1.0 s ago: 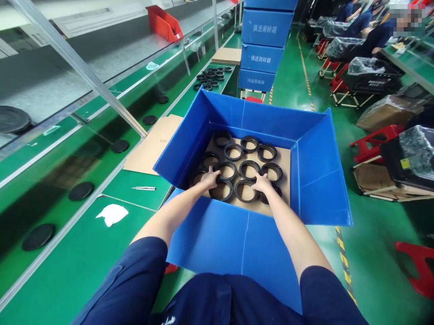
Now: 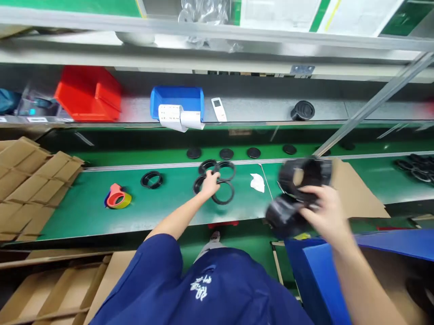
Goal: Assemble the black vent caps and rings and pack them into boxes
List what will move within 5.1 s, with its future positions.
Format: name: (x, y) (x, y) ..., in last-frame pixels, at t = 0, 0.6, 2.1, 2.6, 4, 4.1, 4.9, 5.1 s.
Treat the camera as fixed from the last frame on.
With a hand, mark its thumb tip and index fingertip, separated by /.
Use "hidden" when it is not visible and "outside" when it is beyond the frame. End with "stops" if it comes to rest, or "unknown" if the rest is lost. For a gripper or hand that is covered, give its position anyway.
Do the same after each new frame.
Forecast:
bunch of four black rings: (215, 181) (197, 186) stops
bunch of four black rings: (298, 194) (236, 188) stops
round black vent cap: (194, 153) (194, 153) (214, 172) (208, 175) (187, 193) (186, 194) (185, 177) (188, 174)
round black vent cap: (227, 153) (227, 153) (227, 153) (227, 153) (227, 153) (227, 153) (227, 153) (217, 158)
left hand: (218, 186)/(221, 178) (203, 189)/(199, 182) (201, 157)/(212, 157) (192, 163)/(206, 160) (175, 183)/(190, 183) (174, 184)/(189, 184) (166, 199)/(170, 196) (169, 193)/(171, 190)
right hand: (274, 198)/(274, 187) (234, 186)/(239, 179) (223, 160)/(219, 160) (215, 156)/(207, 165) (187, 206)/(180, 188) (186, 204)/(179, 186) (176, 177)/(175, 170) (210, 148)/(213, 152)

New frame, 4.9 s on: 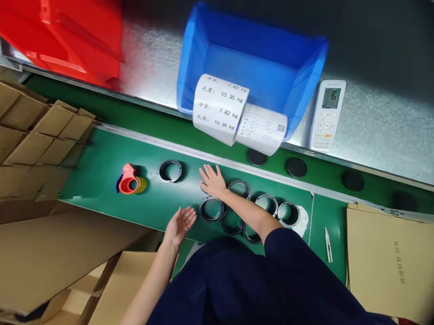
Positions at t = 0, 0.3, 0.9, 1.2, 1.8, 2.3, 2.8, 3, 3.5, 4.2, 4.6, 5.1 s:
round black vent cap: (256, 156) (257, 156) (213, 202) (213, 216) (212, 223) (208, 233) (205, 208) (202, 207) (198, 205) stops
round black vent cap: (296, 167) (296, 167) (296, 167) (296, 167) (296, 167) (296, 167) (296, 167) (296, 167) (296, 167) (209, 196) (198, 215) (191, 221)
left hand: (184, 209)/(190, 206) (190, 204)/(192, 201) (194, 203)/(211, 194) (188, 224)/(211, 210) (182, 227)/(210, 216) (198, 222)/(215, 218) (180, 235)/(186, 235) (179, 235)/(180, 236) (205, 221)/(205, 208) (192, 201)/(214, 197) (159, 235)/(192, 214) (145, 239)/(186, 218)
right hand: (201, 181)/(202, 167) (256, 148)/(257, 152) (227, 218)/(226, 208) (225, 237)/(214, 222) (233, 243)/(213, 222) (202, 261)/(201, 222) (195, 224)/(197, 199) (185, 219)/(186, 200) (294, 154)/(289, 161) (225, 217)/(221, 219) (203, 230)/(192, 219) (205, 228)/(186, 215)

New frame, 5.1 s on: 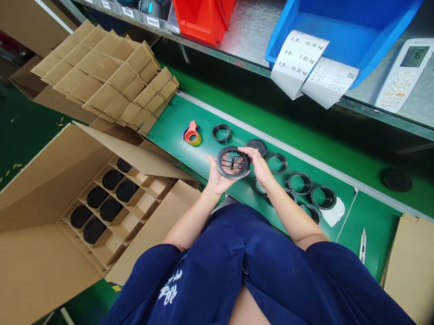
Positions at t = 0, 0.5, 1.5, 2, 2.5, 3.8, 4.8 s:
round black vent cap: (233, 163) (221, 145) (222, 134) stops
round black vent cap: (397, 180) (397, 180) (382, 174) (375, 171) (286, 163) (259, 184) (275, 161)
left hand: (208, 153)/(236, 151) (202, 152)/(215, 151) (217, 156)/(221, 153) (243, 165)/(243, 156) (280, 152)/(284, 154) (243, 165)/(267, 173) (237, 166)/(246, 172)
right hand: (253, 153)/(237, 149) (213, 156)/(216, 134) unknown

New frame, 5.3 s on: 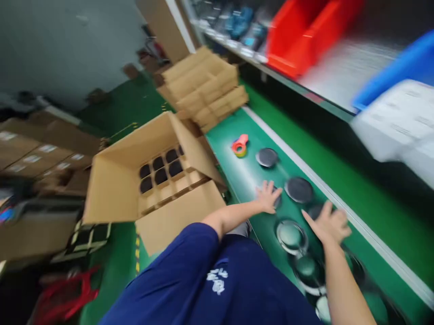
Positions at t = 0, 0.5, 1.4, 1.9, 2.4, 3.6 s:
round black vent cap: (298, 190) (298, 190) (298, 190) (298, 190) (298, 190) (248, 196)
round black vent cap: (271, 198) (196, 197) (132, 207) (135, 202) (141, 194) (130, 202)
round black vent cap: (267, 157) (267, 157) (267, 157) (267, 157) (267, 157) (167, 196)
round black vent cap: (319, 217) (314, 204) (186, 161) (183, 163) (186, 159) (186, 159)
black plastic ring: (267, 162) (267, 162) (267, 162) (267, 162) (267, 162) (169, 198)
left hand: (274, 215)/(279, 190) (204, 207)/(194, 186) (146, 209)/(137, 198) (149, 202)/(146, 197) (150, 200)/(142, 186) (173, 203)/(166, 187)
right hand: (305, 209)/(327, 201) (290, 210)/(312, 184) (180, 163)/(185, 154) (181, 166)/(185, 157) (192, 191)/(196, 193) (237, 204)/(241, 182)

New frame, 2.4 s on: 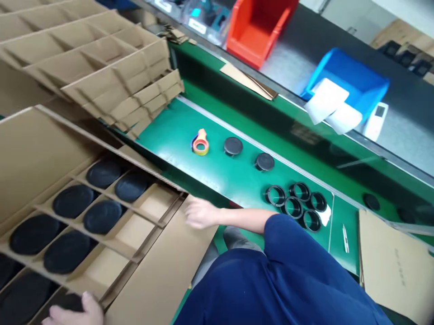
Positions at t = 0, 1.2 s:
round black vent cap: (265, 161) (254, 183)
round black vent cap: (68, 307) outside
round black vent cap: (233, 145) (140, 258)
black plastic ring: (232, 150) (145, 258)
left hand: (94, 298)/(43, 297) (164, 257)/(133, 246)
right hand: (185, 220)/(187, 220) (243, 198)/(239, 176)

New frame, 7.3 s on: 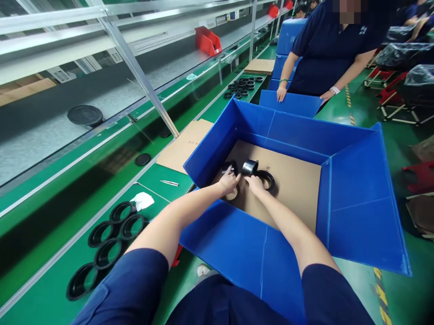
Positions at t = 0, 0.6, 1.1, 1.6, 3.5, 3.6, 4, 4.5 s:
pair of black rings: (230, 181) (220, 183) outside outside outside stops
pair of black rings: (258, 174) (183, 193) (75, 220) (64, 272) (70, 274) (63, 273) (70, 275) (64, 289)
round black vent cap: (142, 160) (142, 160) (142, 160) (142, 160) (144, 168) (138, 172) (70, 238) (45, 280)
left hand: (233, 193)/(241, 176) (217, 185)/(225, 179) outside/(18, 324) outside/(57, 318) (36, 305)/(54, 283) (20, 309)/(34, 289) (46, 319)/(55, 301) (17, 313)/(31, 299)

